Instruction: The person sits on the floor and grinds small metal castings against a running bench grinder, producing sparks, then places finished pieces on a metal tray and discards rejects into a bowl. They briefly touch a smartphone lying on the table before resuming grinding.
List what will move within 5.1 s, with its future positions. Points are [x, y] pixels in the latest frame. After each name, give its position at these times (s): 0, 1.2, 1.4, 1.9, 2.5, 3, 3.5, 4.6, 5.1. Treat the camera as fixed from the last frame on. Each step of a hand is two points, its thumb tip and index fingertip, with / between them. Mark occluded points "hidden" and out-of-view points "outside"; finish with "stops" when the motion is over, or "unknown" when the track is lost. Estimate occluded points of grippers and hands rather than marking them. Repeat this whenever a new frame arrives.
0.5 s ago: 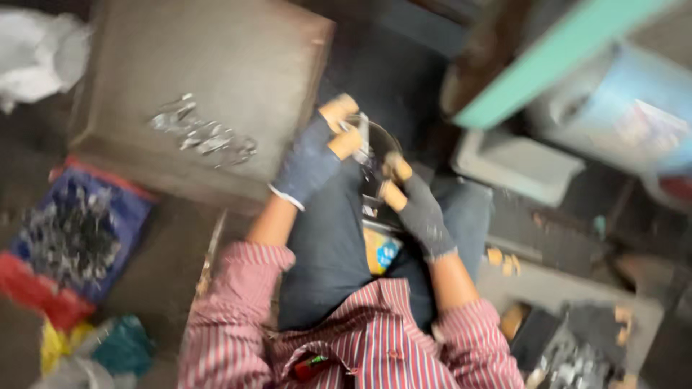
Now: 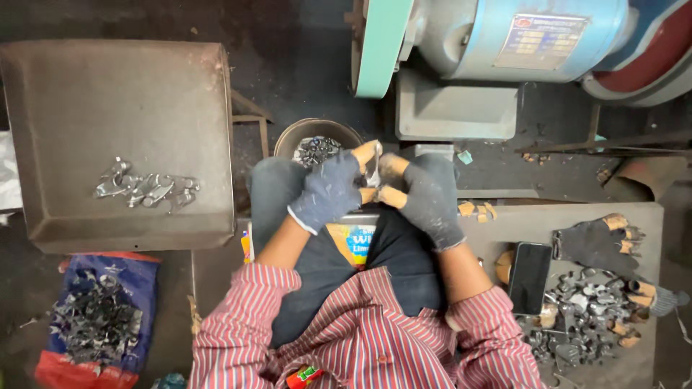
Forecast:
small shiny metal casting: [185, 193] [189, 182] [191, 189] [352, 172] [361, 105] [373, 104] [378, 132] [377, 108] [370, 101]
left hand: [378, 190]/[378, 145] [199, 191]/[177, 181] [221, 193]/[183, 177] [346, 179]/[349, 171] [357, 116]/[361, 116] [374, 110]/[375, 109] [375, 150]/[374, 131] [371, 120]/[378, 118] [365, 107]/[366, 106]
right hand: [377, 182]/[371, 151] [333, 194]/[334, 169] [317, 207]/[318, 173] [371, 170]/[358, 161] [366, 116]/[362, 118] [387, 109]/[378, 109] [381, 134]/[393, 116] [375, 111]/[372, 113] [380, 109]/[374, 110]

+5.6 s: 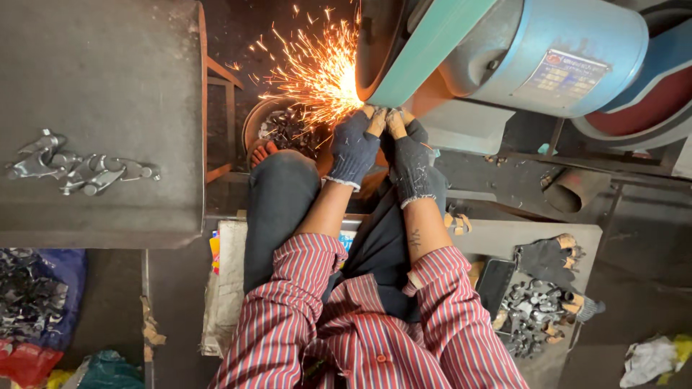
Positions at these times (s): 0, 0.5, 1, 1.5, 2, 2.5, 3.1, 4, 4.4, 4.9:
small shiny metal casting: [386, 108] [368, 129] [369, 121] [365, 121] [366, 170] [375, 167] [364, 119] [372, 135] [367, 105] [399, 96]
left hand: [381, 114]/[378, 113] [366, 150]/[363, 129] [377, 137]/[386, 124] [370, 133]/[377, 119] [374, 194]/[368, 145] [375, 206]/[376, 166] [367, 118]/[377, 123] [374, 163]/[378, 127] [366, 111]/[360, 109] [403, 110]/[406, 108]
right hand: [397, 114]/[388, 109] [369, 146]/[370, 134] [362, 144]/[361, 116] [359, 136]/[355, 118] [370, 169]/[350, 155] [360, 179]/[356, 183] [351, 147]/[351, 119] [372, 143]/[359, 138] [372, 110]/[360, 115] [412, 88]/[396, 93]

